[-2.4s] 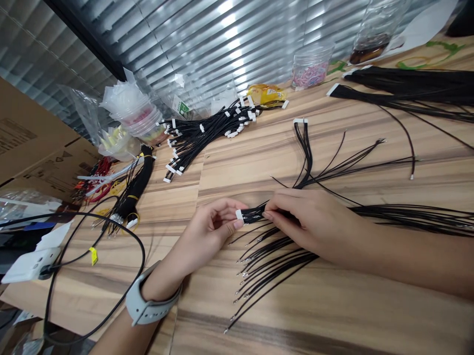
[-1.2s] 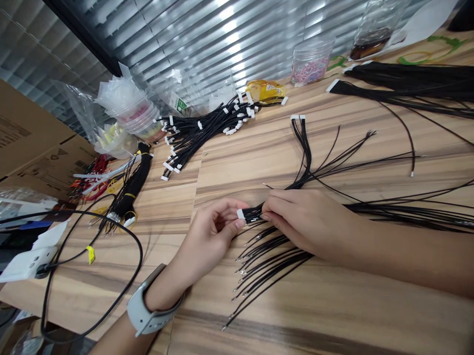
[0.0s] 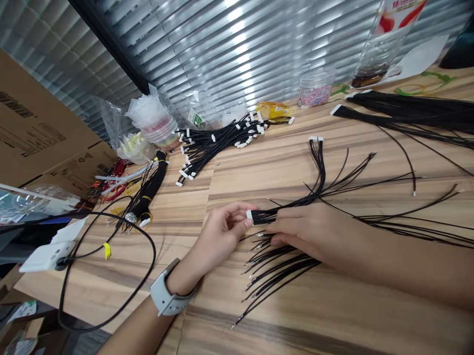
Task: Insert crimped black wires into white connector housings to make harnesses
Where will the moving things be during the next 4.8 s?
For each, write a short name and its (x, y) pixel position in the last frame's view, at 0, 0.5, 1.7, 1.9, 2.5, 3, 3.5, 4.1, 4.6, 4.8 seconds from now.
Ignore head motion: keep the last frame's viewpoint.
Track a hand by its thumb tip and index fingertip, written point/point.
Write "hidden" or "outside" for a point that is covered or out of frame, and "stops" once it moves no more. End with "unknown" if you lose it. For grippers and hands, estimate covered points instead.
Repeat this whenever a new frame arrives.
black wire harness with white connectors: (308, 199) (309, 195) (320, 191) (319, 191) (319, 192) (318, 193) (316, 193) stops
single crimped black wire: hidden (357, 223) (351, 217) (352, 218) (355, 217) (352, 217) (351, 217) (348, 216) (350, 219) (353, 219)
left hand: (256, 220)/(260, 211) (255, 220)/(257, 208) (267, 229)/(266, 215) (269, 229)/(269, 216) (267, 229)/(271, 215) (267, 230)/(271, 216) (264, 230)/(269, 216) (264, 231)/(272, 214) (261, 232)/(276, 224) (263, 231)/(275, 218)
right hand: (275, 235)/(271, 243) (283, 225)/(277, 231) (283, 222)/(275, 196) (283, 220)/(274, 197) (282, 222)/(271, 200) (282, 221)/(271, 201) (281, 221)/(266, 200) (278, 220)/(266, 210) (278, 224)/(268, 227) (276, 222)/(267, 223)

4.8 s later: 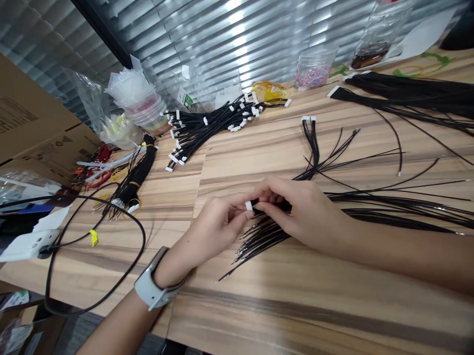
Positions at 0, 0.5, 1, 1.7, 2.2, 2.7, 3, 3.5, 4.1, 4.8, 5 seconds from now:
single crimped black wire: (344, 196) (353, 190) (352, 190) (348, 192) (349, 191) (350, 191) hidden hidden hidden hidden hidden
left hand: (254, 212)/(266, 200) (258, 208)/(255, 201) (258, 206)/(257, 199) (259, 208)/(258, 199) (259, 208)/(258, 199) (261, 214)/(261, 205) (246, 201)/(249, 198) (242, 198)/(241, 196) stops
right hand: (267, 203)/(258, 204) (269, 197)/(261, 189) (271, 196)/(261, 186) (273, 201)/(274, 210) (270, 205)/(261, 213) (267, 206)/(261, 210) (259, 223)/(264, 221) (266, 209)/(265, 216) (267, 199)/(268, 207) (270, 201)/(270, 212) (271, 202)/(270, 212)

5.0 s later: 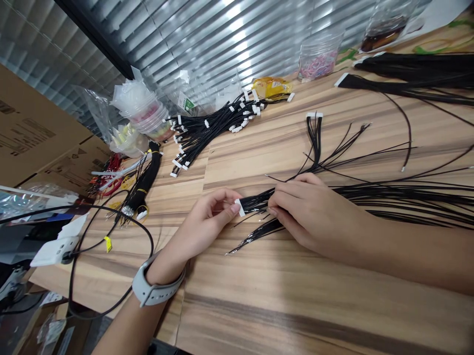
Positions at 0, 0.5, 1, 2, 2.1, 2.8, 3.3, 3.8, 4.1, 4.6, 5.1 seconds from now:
single crimped black wire: (354, 194) (355, 194) (356, 192) (355, 191) (354, 191) (355, 191) (356, 190) (358, 190) (358, 188) (363, 190) (359, 187)
left hand: (245, 204)/(245, 202) (246, 205)/(246, 203) (251, 207)/(249, 205) (252, 207)/(251, 205) (252, 208)/(251, 206) (253, 210)/(253, 206) (255, 210)/(255, 206) (255, 209)/(256, 207) (259, 209)/(260, 206) (260, 206)/(259, 205) (253, 201)/(254, 200)

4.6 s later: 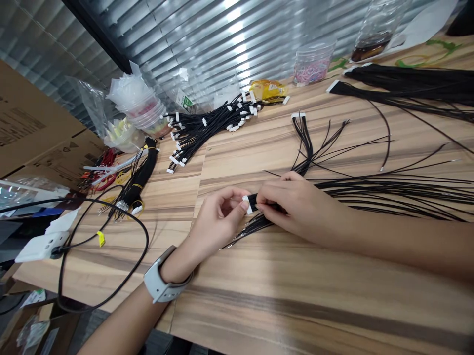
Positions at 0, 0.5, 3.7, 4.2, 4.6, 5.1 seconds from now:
black wire harness with white connectors: hidden hidden hidden hidden (217, 137) (244, 152)
left hand: (254, 200)/(253, 200) (247, 195)/(249, 195) (192, 175)/(189, 168) (193, 175)/(189, 170) (191, 174)/(182, 161) (191, 173)/(196, 166)
right hand: (261, 203)/(264, 211) (263, 196)/(265, 205) (239, 123)/(238, 113) (233, 117)/(243, 115) (244, 137)/(246, 128) (297, 141)/(294, 146)

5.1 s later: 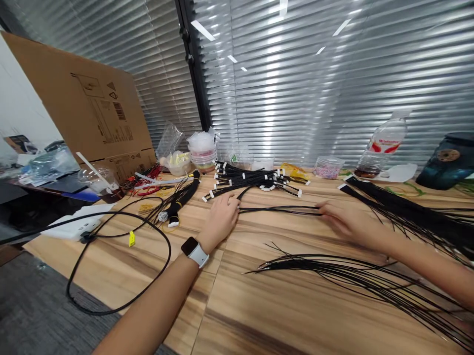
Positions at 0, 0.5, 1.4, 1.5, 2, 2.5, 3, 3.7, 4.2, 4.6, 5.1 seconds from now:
black wire harness with white connectors: (281, 208) (316, 225) (319, 228) (318, 229) (319, 227) (316, 226) (327, 232) (333, 231) (336, 233) stops
single crimped black wire: hidden hidden hidden hidden hidden (348, 258) (345, 252) (353, 250) stops
left hand: (237, 208)/(240, 204) (274, 240)/(273, 225) (270, 243)/(263, 235) (267, 242)/(262, 237) (271, 239)/(266, 229) (269, 233)/(266, 224) (277, 242)/(275, 236) (276, 241)/(274, 236) (277, 243)/(274, 237) stops
right hand: (323, 214)/(319, 217) (372, 238)/(362, 238) (361, 253)/(357, 251) (342, 270)/(346, 274) (342, 277)/(344, 296) (290, 265)/(291, 273) (301, 255)/(297, 262) (303, 243)/(304, 251) stops

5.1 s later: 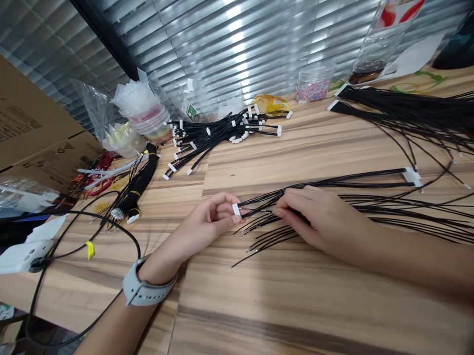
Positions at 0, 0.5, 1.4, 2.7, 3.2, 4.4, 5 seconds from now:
black wire harness with white connectors: (323, 182) (338, 180) (340, 180) (334, 178) (337, 179) stops
single crimped black wire: (350, 197) (358, 199) (362, 200) (358, 197) (361, 197) stops
left hand: (248, 218)/(243, 210) (265, 228)/(261, 223) (268, 229)/(267, 220) (263, 223)/(260, 212) (265, 229)/(262, 216) stops
right hand: (280, 209)/(282, 217) (275, 213)/(279, 221) (275, 217)/(276, 225) (279, 212)/(274, 219) (278, 215)/(280, 221) (277, 223)/(279, 230) (276, 225)/(277, 232)

